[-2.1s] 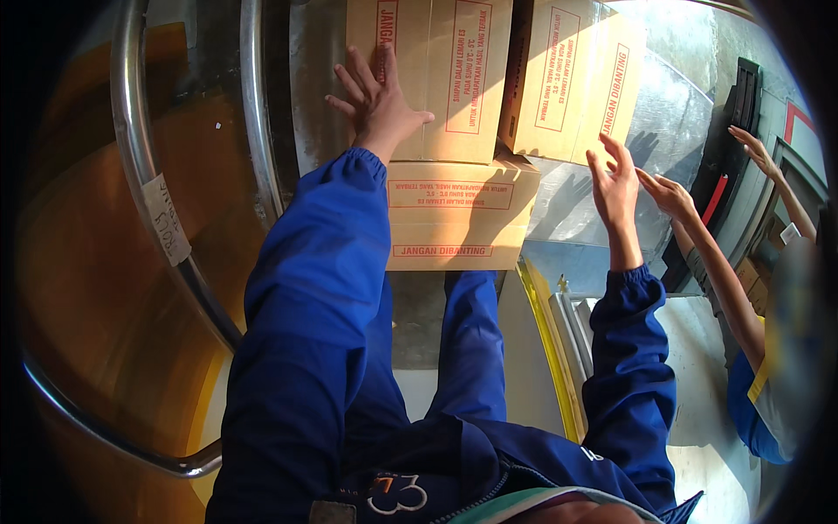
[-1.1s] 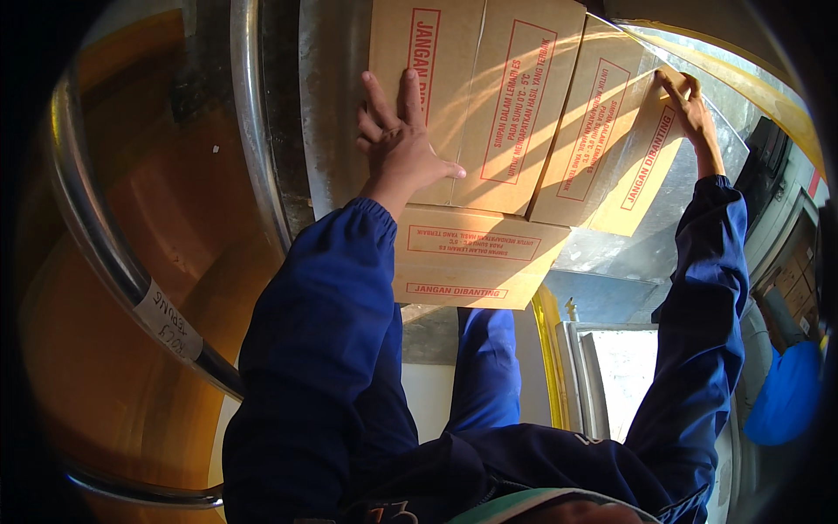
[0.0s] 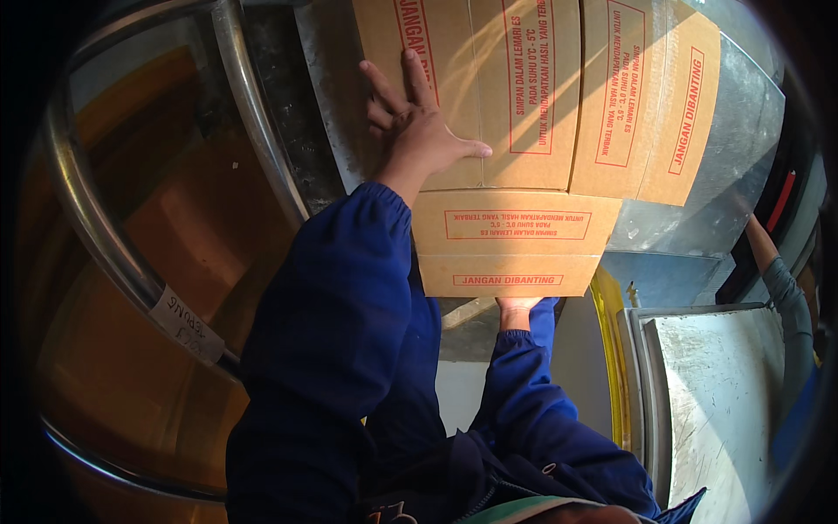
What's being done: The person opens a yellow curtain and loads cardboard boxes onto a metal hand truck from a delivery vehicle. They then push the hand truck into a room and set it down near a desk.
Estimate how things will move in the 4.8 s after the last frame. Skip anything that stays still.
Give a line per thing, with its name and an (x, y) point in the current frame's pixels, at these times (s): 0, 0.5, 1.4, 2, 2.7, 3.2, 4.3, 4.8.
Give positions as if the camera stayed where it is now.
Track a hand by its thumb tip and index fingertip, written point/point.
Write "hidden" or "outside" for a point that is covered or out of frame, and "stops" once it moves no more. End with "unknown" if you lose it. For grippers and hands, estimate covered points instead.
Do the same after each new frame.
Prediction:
cardboard box with red print: hidden (801, 177) (801, 177) (739, 128) (723, 135) (724, 132) hidden (776, 158)
cardboard box with red print: hidden hidden hidden hidden hidden hidden (698, 106) (563, 61)
left hand: (479, 153)/(404, 56) (479, 151)/(421, 64) (573, 151)/(540, 50) (581, 161)/(527, 54) unknown
right hand: (551, 281)/(530, 253) (520, 307)/(498, 304) (709, 133)/(712, 125) (693, 29)/(695, 11) (712, 239)/(694, 224) (771, 135)/(784, 148) (479, 368)/(489, 337) (751, 178)/(742, 156)

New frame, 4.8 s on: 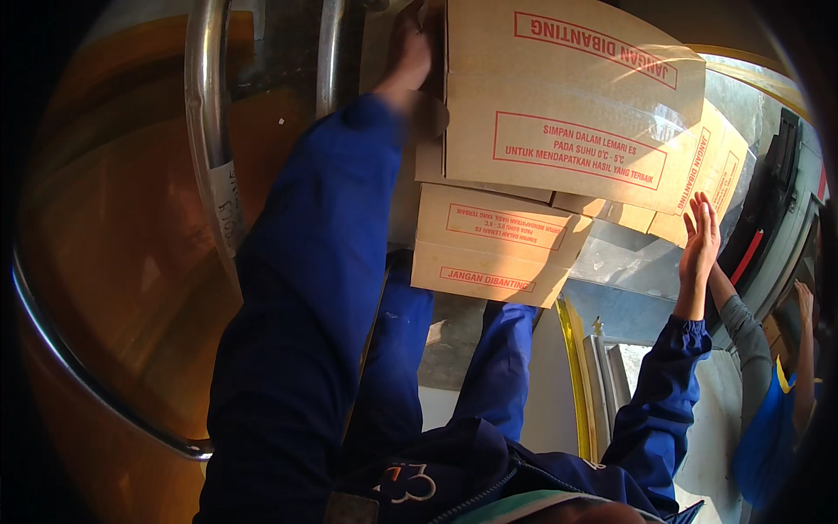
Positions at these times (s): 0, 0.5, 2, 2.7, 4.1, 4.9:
cardboard box with red print: (566, 105) (587, 109) (554, 118) (568, 86) stops
left hand: (431, 9)/(430, 2) (451, 49)/(434, 28) (423, 0)/(466, 15) (519, 144)/(495, 70) unknown
right hand: (706, 206)/(701, 192) (716, 143)/(704, 134) (698, 87)/(704, 72) (459, 384)/(470, 353) (501, 369)/(509, 355) (524, 221)/(564, 169)

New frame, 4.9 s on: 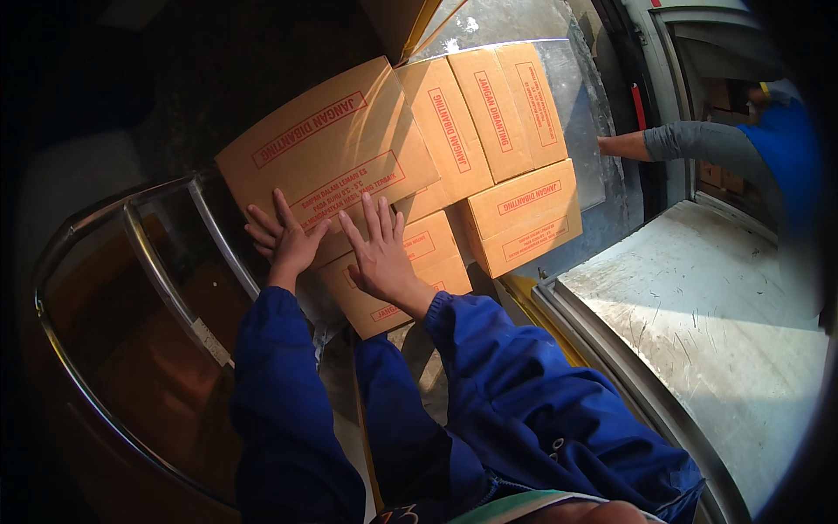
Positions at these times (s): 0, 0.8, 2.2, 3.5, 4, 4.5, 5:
cardboard box with red print: hidden (720, 94) (720, 94) (720, 94) (488, 92) (495, 113) (502, 113)
left hand: (327, 223)/(274, 191) (287, 266)/(255, 249) (323, 293)/(317, 283) (355, 219)/(290, 184) (348, 214)/(303, 175) (451, 124)/(415, 107) (469, 121)/(409, 97)
right hand: (356, 256)/(346, 213) (423, 326)/(419, 285) (468, 371)/(470, 355) (441, 304)/(445, 283) (520, 124)/(547, 104) (554, 97)/(570, 85) (570, 100)/(574, 86)

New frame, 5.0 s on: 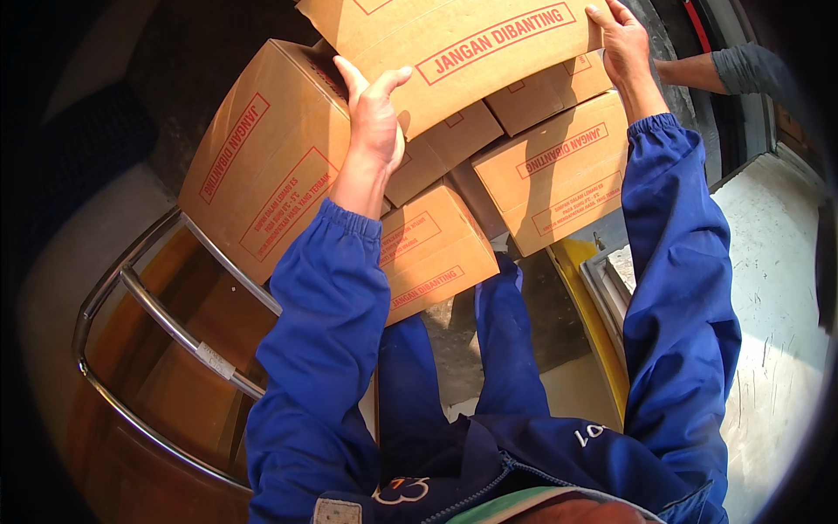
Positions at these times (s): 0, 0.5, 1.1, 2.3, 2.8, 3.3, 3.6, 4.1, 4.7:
cardboard box with red print: (458, 46) (450, 15) stops
cardboard box with red print: hidden hidden (716, 166) (543, 202) (391, 276) (374, 283) (368, 290) (318, 327) (322, 380)
left hand: (411, 73)/(341, 64) (387, 182)/(358, 135) (368, 351)/(364, 341) (336, 264)/(347, 250) (332, 272)/(350, 251) (326, 276)/(347, 256) (328, 275)/(349, 255) (310, 288)/(270, 273) (290, 298)/(261, 287)
right hand: (590, 7)/outside (584, 57)/(628, 47) (501, 358)/(511, 337) (581, 176)/(568, 179) (460, 201)/(447, 202) (436, 190)/(426, 187) (417, 192)/(413, 188) (420, 347)/(408, 304) (440, 395)/(427, 360)

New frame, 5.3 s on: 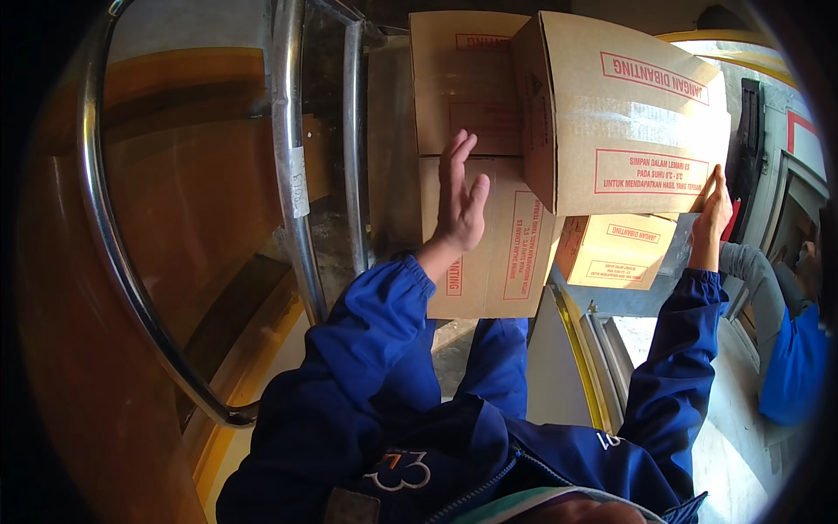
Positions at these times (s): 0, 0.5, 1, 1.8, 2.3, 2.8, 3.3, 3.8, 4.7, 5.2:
cardboard box with red print: (626, 118) (510, 169) (513, 142) (524, 107) (499, 143) stops
cardboard box with red print: hidden hidden hidden hidden (747, 262) (747, 262) (747, 262) (633, 247) (604, 240) (621, 251)
left hand: (488, 175)/(473, 135) (345, 65)/(364, 40) (437, 115)/(414, 75) (419, 107)/(430, 105) (429, 159)/(398, 110) (464, 154)/(445, 105) (450, 156)/(417, 104) (431, 154)/(414, 106) (424, 153)/(381, 111) (491, 184)/(495, 132)
right hand: (721, 172)/(716, 167) (533, 321)/(531, 307) (645, 225)/(615, 202) (624, 193)/(608, 171) (558, 276)/(615, 241) (491, 375)/(504, 341) (650, 272)/(651, 266) (646, 234)/(629, 232) (655, 209)/(643, 205) (513, 284)/(571, 280)

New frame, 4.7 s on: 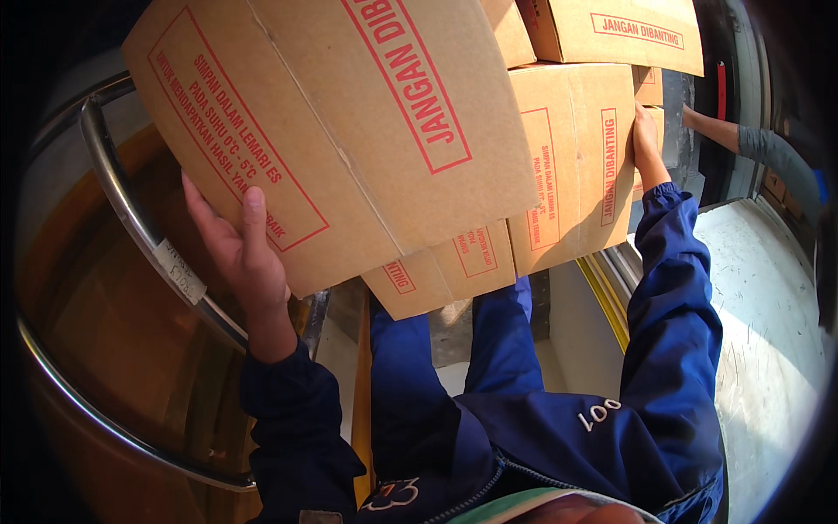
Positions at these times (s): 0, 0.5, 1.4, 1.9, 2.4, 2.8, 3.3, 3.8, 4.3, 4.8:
cardboard box with red print: (334, 131) (334, 131) (334, 131) (334, 131) (334, 131) (318, 58) (316, 75) (317, 71) (314, 74) (312, 94)
cardboard box with red print: (574, 164) (594, 182) (584, 174) stops
left hand: (249, 188)/(200, 165) (348, 175)/(308, 112) (290, 212)/(269, 180) (255, 241)/(237, 218) (292, 198)/(235, 180) (287, 199)/(232, 180) (239, 190)/(276, 171) (294, 193)/(311, 180) (246, 201)/(283, 173) (217, 247)/(236, 206)
right hand: (631, 97)/(616, 97) (487, 245)/(557, 216) (523, 317)/(528, 300) (529, 339)/(534, 323) (533, 306)/(555, 270) (469, 242)/(539, 209) (612, 87)/(588, 62) (487, 65)/(444, 56) (507, 200)/(500, 166) (538, 332)/(541, 316)

